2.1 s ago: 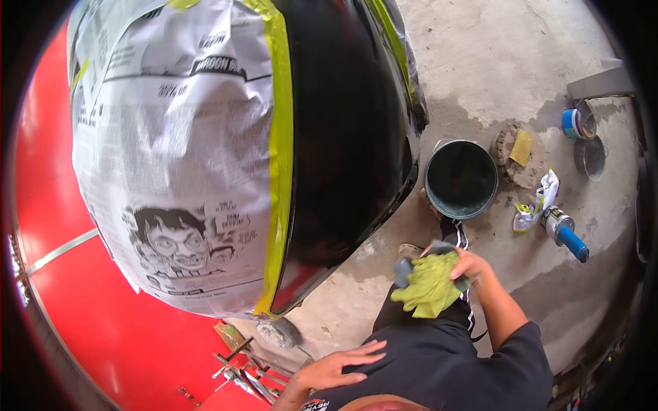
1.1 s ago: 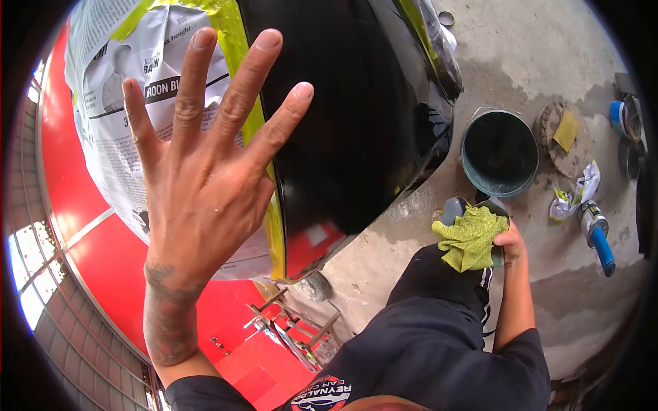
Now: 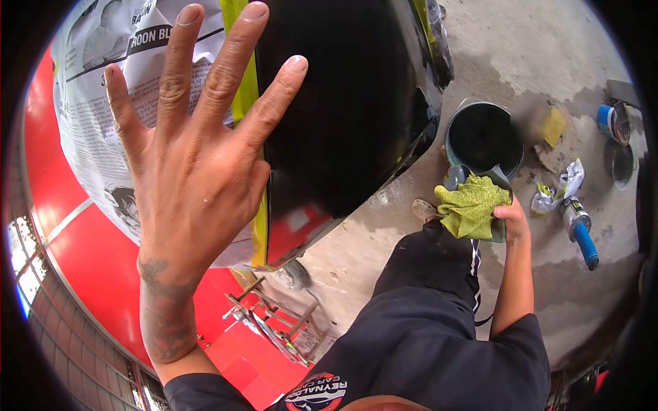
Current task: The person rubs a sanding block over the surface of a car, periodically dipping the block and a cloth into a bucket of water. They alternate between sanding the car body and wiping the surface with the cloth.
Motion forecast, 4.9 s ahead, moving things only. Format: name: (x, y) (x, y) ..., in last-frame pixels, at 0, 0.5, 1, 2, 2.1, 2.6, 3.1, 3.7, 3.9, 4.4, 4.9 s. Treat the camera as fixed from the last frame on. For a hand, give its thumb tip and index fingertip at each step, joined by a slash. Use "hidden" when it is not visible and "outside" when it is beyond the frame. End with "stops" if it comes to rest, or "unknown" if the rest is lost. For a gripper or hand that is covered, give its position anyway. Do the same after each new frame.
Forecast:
yellow-green cloth: (471, 207) (472, 208) (476, 207) (478, 203) (478, 204) (454, 235) (420, 273) (355, 329) (356, 337) (372, 348) (421, 338)
green sanding block: (498, 230) (499, 230) (501, 231) (502, 231) (502, 232) (481, 262) (474, 290) (357, 326) (352, 330) (347, 341) (424, 331)
grey sandpaper sheet with yellow backing: (483, 179) (488, 180) (493, 182) (499, 180) (499, 180) (472, 207) (468, 242) (340, 299) (335, 307) (350, 329) (432, 305)
left hand: (214, 137)/(299, 73) (236, 129)/(317, 65) (259, 66)/(306, 16) (232, 147)/(291, 75) (237, 165)/(288, 103) (456, 279)/(442, 197) (422, 277)/(422, 243) (351, 324)/(357, 298) (353, 335)/(353, 307) (372, 348)/(364, 313) (424, 332)/(425, 294)
right hand: (496, 212)/(480, 178) (495, 213)/(480, 179) (498, 213)/(485, 181) (499, 211)/(489, 178) (499, 212)/(489, 178) (467, 252)/(456, 200) (497, 246)/(472, 218) (349, 320)/(343, 297) (347, 333)/(346, 315) (348, 346)/(348, 337) (435, 332)/(427, 330)

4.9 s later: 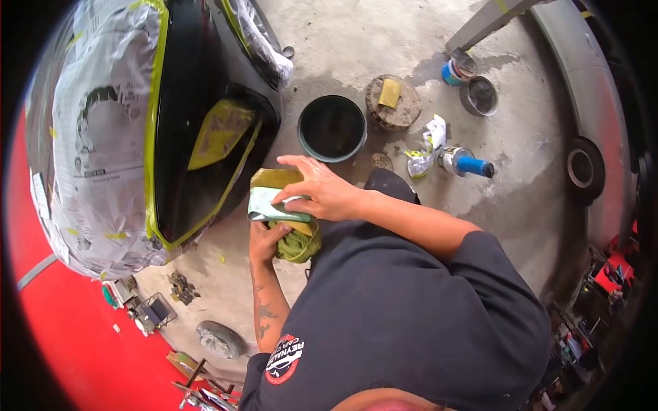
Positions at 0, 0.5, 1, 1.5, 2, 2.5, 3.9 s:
yellow-green cloth: (298, 242) (311, 172) (324, 137) (323, 129) (325, 137) (325, 137) (251, 67)
green sanding block: (278, 204) (307, 134) (318, 117) (310, 111) (319, 114) (330, 97) (334, 97)
grey sandpaper sheet with yellow backing: (276, 182) (305, 129) (321, 116) (311, 108) (321, 115) (332, 98) (336, 99)
left hand: (290, 224)/(277, 195) (313, 146)/(310, 141) (328, 123)/(321, 116) (318, 111)/(310, 110) (327, 121)/(319, 113) (333, 125)/(330, 121) (266, 65)/(259, 68)
right hand: (291, 206)/(278, 200) (317, 148)/(311, 134) (334, 127)/(327, 117) (329, 114)/(330, 110) (330, 122)/(325, 111) (332, 104)/(326, 89) (332, 95)/(327, 92)

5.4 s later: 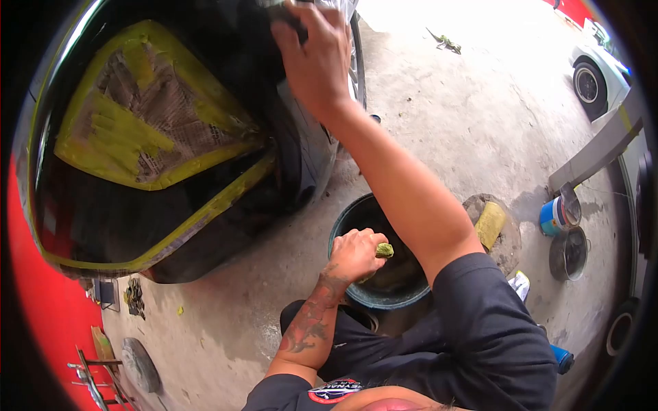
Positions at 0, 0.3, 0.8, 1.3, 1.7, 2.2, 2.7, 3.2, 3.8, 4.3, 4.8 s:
yellow-green cloth: (382, 251) (384, 251) (388, 250) (387, 252) (386, 253) (389, 253) (389, 256) stops
green sanding block: (288, 14) (288, 31) (276, 16) (273, 35) (283, 51) (296, 22) (296, 26) (267, 55) (287, 48) (302, 44) (277, 54)
grey sandpaper sheet with yellow backing: (291, 21) (292, 38) (281, 22) (277, 41) (287, 54) (299, 24) (298, 28) (273, 62) (292, 53) (305, 47) (283, 60)
right hand: (275, 29)/(287, 7) (277, 51)/(288, 29) (270, 38)/(278, 11) (274, 59)/(277, 34) (276, 69)/(282, 42) (278, 30)/(290, 8) (270, 29)/(281, 5) (271, 78)/(274, 50) (277, 19)/outside (285, 45)/(300, 29) (275, 73)/(281, 48)

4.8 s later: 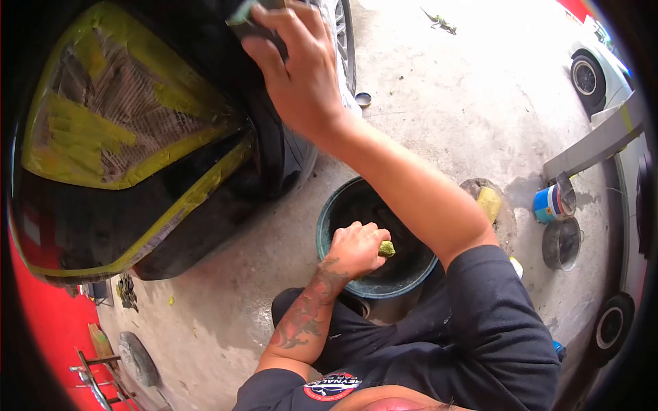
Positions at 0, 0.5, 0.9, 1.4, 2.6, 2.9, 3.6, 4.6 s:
green sanding block: (252, 23) (265, 15) (276, 9) (289, 2) (241, 4) hidden hidden (252, 22)
grey sandpaper sheet with yellow backing: (259, 29) (270, 19) (279, 12) (290, 3) (248, 10) hidden hidden (255, 30)
right hand: (250, 44)/(257, 16) outside outside outside (240, 27)/outside outside outside (263, 37)/(259, 0)

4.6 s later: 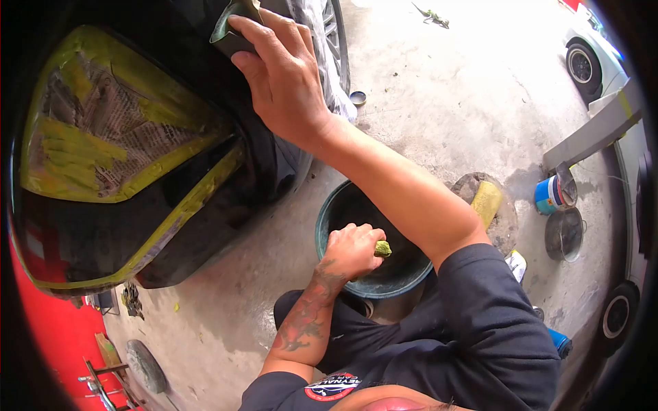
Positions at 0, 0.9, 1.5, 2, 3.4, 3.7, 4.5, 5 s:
yellow-green cloth: (381, 249) (378, 247) (371, 237) (373, 232) hidden (364, 227) (360, 217) (375, 221)
green sanding block: (232, 31) (231, 29) (229, 28) hidden hidden (310, 136) (384, 208) (391, 193)
grey sandpaper sheet with yellow backing: (236, 38) (236, 37) (235, 36) (244, 2) hidden (376, 210) (379, 203) (385, 196)
left hand: (379, 256)/(380, 239) (375, 256)/(376, 240) (372, 246)/(371, 230) (372, 241)/(370, 225) unknown
right hand: (245, 45)/(237, 8) outside (231, 40)/(237, 5) outside unknown

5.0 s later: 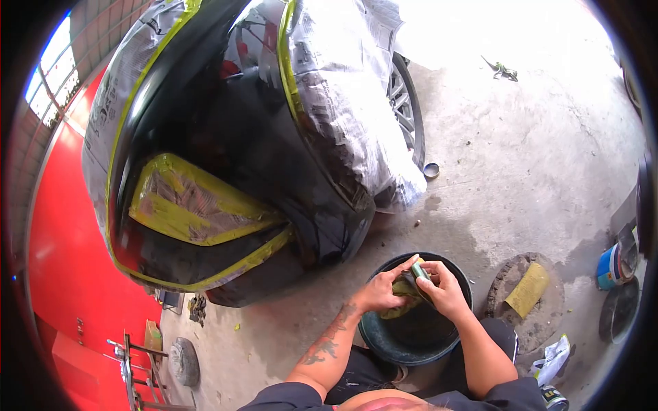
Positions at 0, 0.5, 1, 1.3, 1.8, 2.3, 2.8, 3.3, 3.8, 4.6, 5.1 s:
yellow-green cloth: (399, 298) (405, 295) (399, 298) (402, 297) (401, 295) (388, 292) (390, 296) (380, 305) (296, 323) (284, 309) (309, 275)
green sanding block: (421, 275) (417, 271) (414, 280) (415, 283) (416, 281) (404, 284) (408, 292) (375, 294) (315, 292) (330, 290) (397, 258)
grey sandpaper sheet with yellow backing: (414, 277) (422, 269) (417, 282) (418, 286) (418, 282) (405, 284) (411, 294) (377, 296) (317, 295) (332, 290) (399, 261)
left hand: (409, 301)/(416, 256) (414, 296)/(415, 241) (408, 303)/(418, 255) (409, 305)/(415, 252) (402, 303)/(408, 257) (395, 298)/(401, 259) (389, 305)/(392, 270) (384, 302)/(389, 290) (301, 302)/(325, 286) (299, 303)/(319, 270) (318, 270)/(340, 247)
right hand: (418, 281)/(420, 268) (417, 284)/(420, 269) (412, 300)/(420, 278) (414, 301)/(420, 280) (412, 294)/(421, 275) (409, 292)/(406, 278) (408, 307)/(412, 288) (421, 323)/(427, 322) (313, 302)/(325, 301) (330, 282)/(335, 285) (386, 242)/(379, 237)

